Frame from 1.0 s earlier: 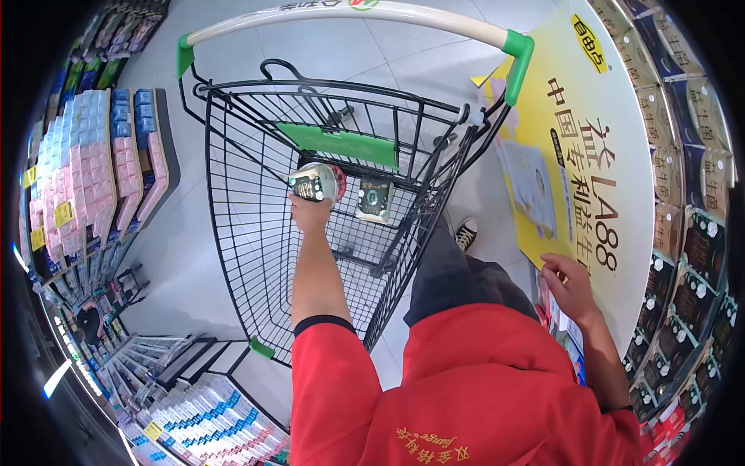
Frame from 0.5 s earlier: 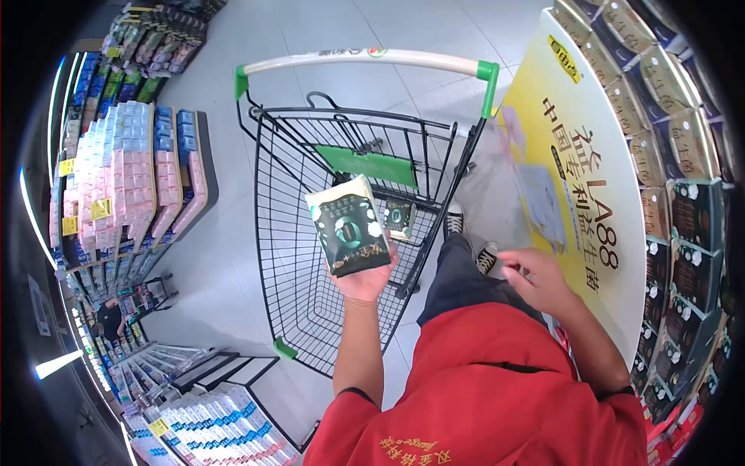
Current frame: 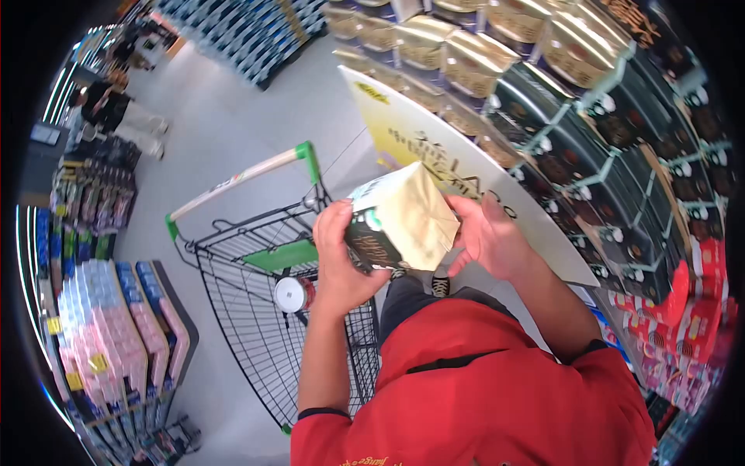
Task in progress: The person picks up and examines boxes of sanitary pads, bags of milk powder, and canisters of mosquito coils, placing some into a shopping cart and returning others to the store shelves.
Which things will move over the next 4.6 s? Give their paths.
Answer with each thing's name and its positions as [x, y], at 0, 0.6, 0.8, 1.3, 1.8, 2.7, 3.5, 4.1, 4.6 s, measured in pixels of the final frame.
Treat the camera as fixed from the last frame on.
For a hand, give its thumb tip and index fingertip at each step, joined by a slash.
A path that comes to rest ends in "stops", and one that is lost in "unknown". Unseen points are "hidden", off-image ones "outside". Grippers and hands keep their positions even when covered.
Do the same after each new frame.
dark green sanitary pad pack: [402, 219] [514, 194] [535, 209] [642, 166] [620, 138] hidden hidden hidden [621, 128]
dark green sanitary pad pack: [338, 288] [338, 288] [338, 288] [338, 288] [338, 288] [338, 288] [335, 285] [282, 298] [431, 253]
left hand: [382, 258]/[344, 205] [543, 211]/[544, 143] [597, 267]/[593, 169] [677, 197]/[715, 190] [646, 138]/[668, 112] [294, 197]/[281, 183] [345, 290]/[317, 286] [260, 315]/[276, 286] [401, 254]/[430, 240]
right hand: [481, 195]/[427, 202] [587, 244]/[571, 201] [588, 274]/[597, 217] [660, 210]/[688, 190] [650, 190]/[669, 182] [575, 245]/[572, 224] [436, 268]/[431, 258] [392, 275]/[384, 265] [471, 263]/[455, 216]

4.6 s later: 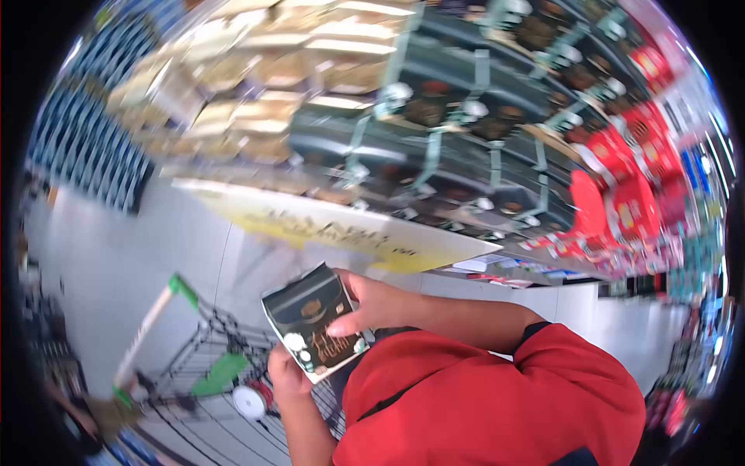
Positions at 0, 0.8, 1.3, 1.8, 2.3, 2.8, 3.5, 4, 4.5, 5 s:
dark green sanitary pad pack: [317, 323] [547, 133] hidden hidden hidden hidden hidden [548, 133] stops
red mosquito coil canister: [253, 400] [253, 400] [253, 400] [253, 400] [246, 398] [264, 394] [232, 428] [377, 325] [535, 297] [613, 219]
left hand: [285, 344]/[306, 316] [376, 312]/[372, 286] [325, 331]/[319, 309] [252, 407]/[249, 406] [248, 386]/[234, 410] [263, 391]/[248, 409] [230, 413]/[225, 393] [339, 297]/[364, 278] [493, 273]/[510, 283] [439, 287]/[455, 281]
right hand: [334, 332]/[307, 291] [557, 151]/[566, 127] [585, 153]/[593, 138] [316, 335]/[302, 330] [289, 322]/[276, 316] [311, 317]/[299, 311] [311, 376]/[285, 355] [474, 299]/[409, 287] [581, 329]/[558, 297] [649, 241]/[627, 232]

